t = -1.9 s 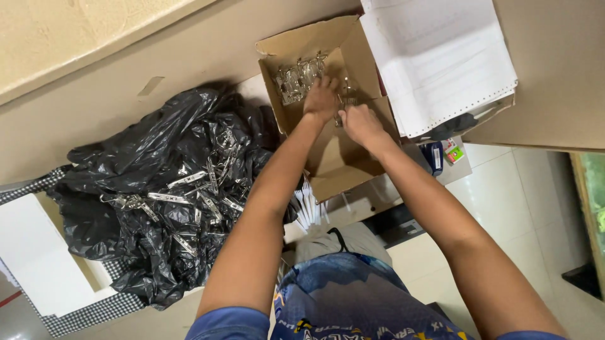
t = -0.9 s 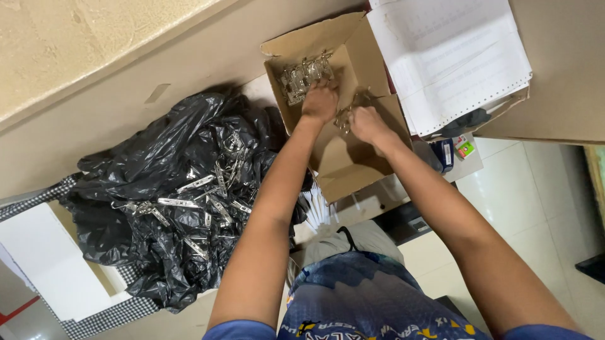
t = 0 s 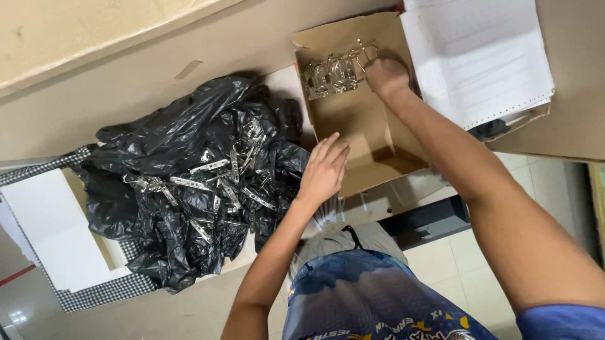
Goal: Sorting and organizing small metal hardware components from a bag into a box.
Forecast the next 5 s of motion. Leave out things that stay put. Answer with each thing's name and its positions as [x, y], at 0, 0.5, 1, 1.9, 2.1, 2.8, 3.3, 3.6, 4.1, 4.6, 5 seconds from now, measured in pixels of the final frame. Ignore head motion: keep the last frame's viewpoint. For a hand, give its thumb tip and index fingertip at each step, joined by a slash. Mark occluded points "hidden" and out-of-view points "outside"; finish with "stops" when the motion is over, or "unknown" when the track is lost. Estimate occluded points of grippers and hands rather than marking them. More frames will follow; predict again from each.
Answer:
metal lever arch binder mechanism: [149, 184] [149, 184] [149, 184] [149, 184] [149, 184] [149, 184] [149, 184] [149, 184] [154, 169] [154, 195] [161, 243]
left hand: [344, 162]/[346, 148] [341, 179]/[340, 172] [348, 178]/[345, 169] [366, 196]/[364, 188] [364, 194]/[360, 186] [339, 187]/[340, 167] [217, 252]/[205, 233] [177, 277]/[179, 263] [162, 289]/[166, 276] [137, 248]/[138, 235] [139, 231]/[162, 213]
right hand: [374, 80]/[375, 80] [376, 81]/[375, 83] [367, 86]/[367, 76] [363, 101]/[365, 79] [345, 120]/[352, 114] [344, 199]/[340, 174] [222, 258]/[208, 250] [174, 233]/[169, 223] [170, 184]/[175, 179] [168, 215]/[172, 213] [158, 274]/[160, 260]

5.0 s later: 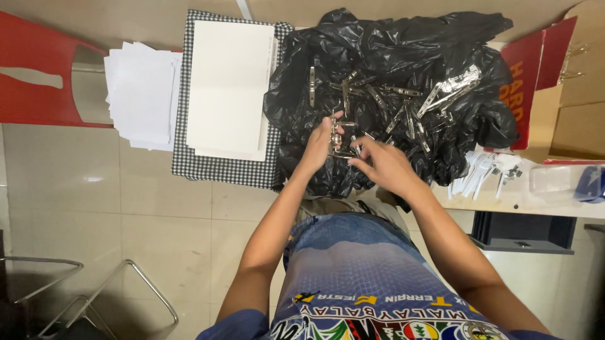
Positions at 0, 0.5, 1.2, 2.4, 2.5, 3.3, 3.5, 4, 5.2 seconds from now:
metal lever arch binder mechanism: [342, 138] [341, 141] [318, 137] [484, 162] [526, 148] [513, 93] [505, 87] [524, 82] hidden
left hand: [325, 117]/[342, 112] [336, 130]/[334, 123] [300, 119]/[309, 114] [471, 134]/[483, 138] [505, 131]/[512, 134] [529, 156]/[524, 154] [528, 157]/[524, 154] [530, 161]/[531, 157] [344, 182]/[343, 178]
right hand: [350, 163]/[352, 151] [344, 149]/[350, 109] [348, 132]/[359, 121] [505, 182]/[503, 188] [549, 175]/[543, 180] [509, 108]/[505, 112] [506, 106]/[499, 103] [526, 104]/[522, 89] [382, 162]/[382, 157]

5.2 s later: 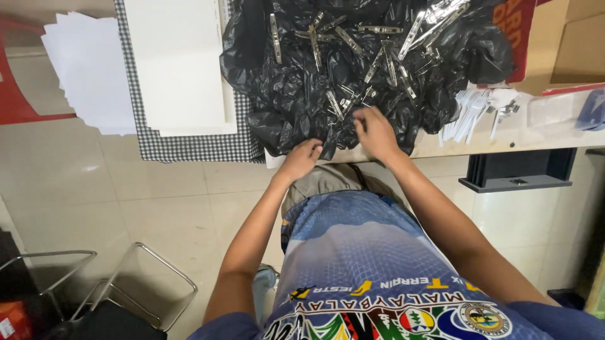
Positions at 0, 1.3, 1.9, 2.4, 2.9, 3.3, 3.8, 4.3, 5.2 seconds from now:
metal lever arch binder mechanism: [365, 99] [316, 131] [312, 122] [351, 129] [504, 98] [554, 24] [501, 24] [496, 15] outside
left hand: [320, 148]/[320, 142] [302, 100]/[313, 93] [293, 100]/[307, 96] [334, 103]/[365, 109] [476, 80]/[493, 82] [534, 103]/[538, 87] [512, 109]/[533, 96] [508, 117]/[532, 101] [452, 137]/[457, 128]
right hand: [357, 121]/[357, 115] [322, 130]/[309, 85] [314, 126]/[326, 98] [374, 152]/[372, 136] [538, 120]/[536, 124] [557, 29]/[555, 41] [505, 42]/[502, 46] [509, 31]/[501, 30] [499, 94]/[497, 83]

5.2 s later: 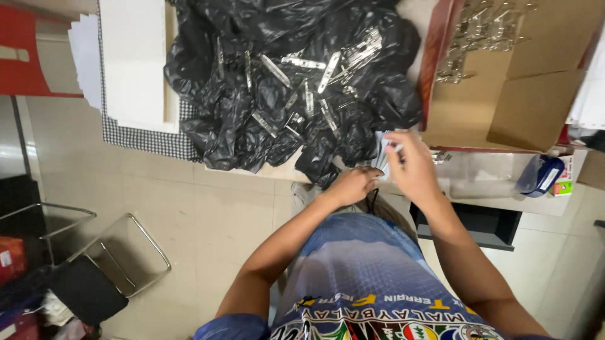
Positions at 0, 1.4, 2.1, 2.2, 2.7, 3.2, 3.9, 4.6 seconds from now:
metal lever arch binder mechanism: hidden [279, 133] [232, 135] [222, 137] [233, 142] [232, 129] [279, 173] outside
left hand: [375, 180]/[382, 173] [286, 142]/[296, 144] [251, 143]/[240, 126] [236, 123]/[229, 113] [243, 115]/[263, 127] [242, 106]/[263, 122] [280, 149]/[300, 159] [488, 150]/[486, 136]
right hand: [387, 148]/[387, 138] [313, 141]/[310, 138] [287, 166]/[295, 147] [280, 161]/[289, 142] [243, 130]/[257, 102] [237, 115]/[259, 95] [297, 189]/[303, 182] [563, 130]/[554, 132]

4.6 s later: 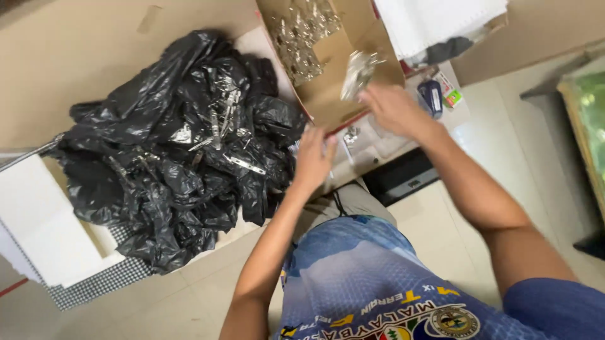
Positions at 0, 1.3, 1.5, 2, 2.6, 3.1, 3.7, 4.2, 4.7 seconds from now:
metal lever arch binder mechanism: [359, 75] [334, 57] [327, 56] stops
metal lever arch binder mechanism: [230, 99] [230, 99] [230, 99] [230, 99] [230, 99] [234, 92] [210, 136] [175, 207] [182, 216]
left hand: [328, 135]/[325, 123] [322, 148]/[332, 134] [322, 148]/[332, 134] [326, 147]/[330, 137] [239, 202]/[235, 192] [208, 220]/[208, 212] [182, 222]/[187, 211] [138, 219]/[152, 193] [155, 211]/[172, 203]
right hand: [364, 92]/[365, 93] [348, 66]/[350, 67] [350, 65]/[345, 64] [351, 64]/[337, 56] [288, 170]/[281, 162] [224, 95]/[228, 75] [220, 140]/[220, 151] [191, 213]/[182, 218] [163, 225]/[136, 192]

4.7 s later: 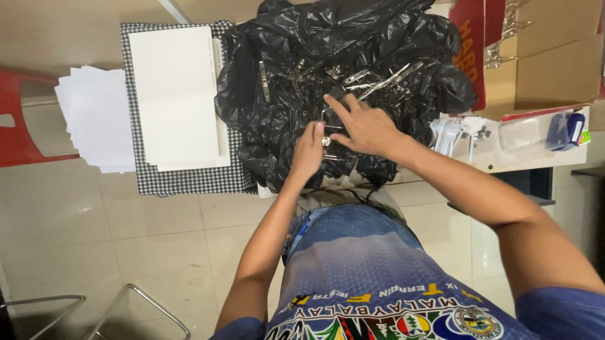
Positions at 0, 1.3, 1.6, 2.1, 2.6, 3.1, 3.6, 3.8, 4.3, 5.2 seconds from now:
metal lever arch binder mechanism: [332, 141] [310, 139] [373, 151] [569, 83] [526, 67] [498, 59] [495, 51] [507, 44] [507, 44] hidden
left hand: [318, 123]/[324, 125] [291, 126]/[320, 122] [356, 135]/[377, 139] [504, 132]/[501, 119] [523, 133]/[523, 122] [524, 134]/[526, 123] [522, 134]/[525, 125] [521, 134]/[523, 124] [456, 132]/[462, 124] [308, 162]/[309, 155]
right hand: [333, 138]/[329, 94] [357, 157]/[354, 142] [397, 165]/[392, 174] [575, 106]/[569, 115] [512, 77]/[518, 86] [505, 71]/[500, 76] [504, 63]/[501, 64] [514, 62]/[509, 63] [502, 109]/[494, 109] [335, 66]/[341, 63]

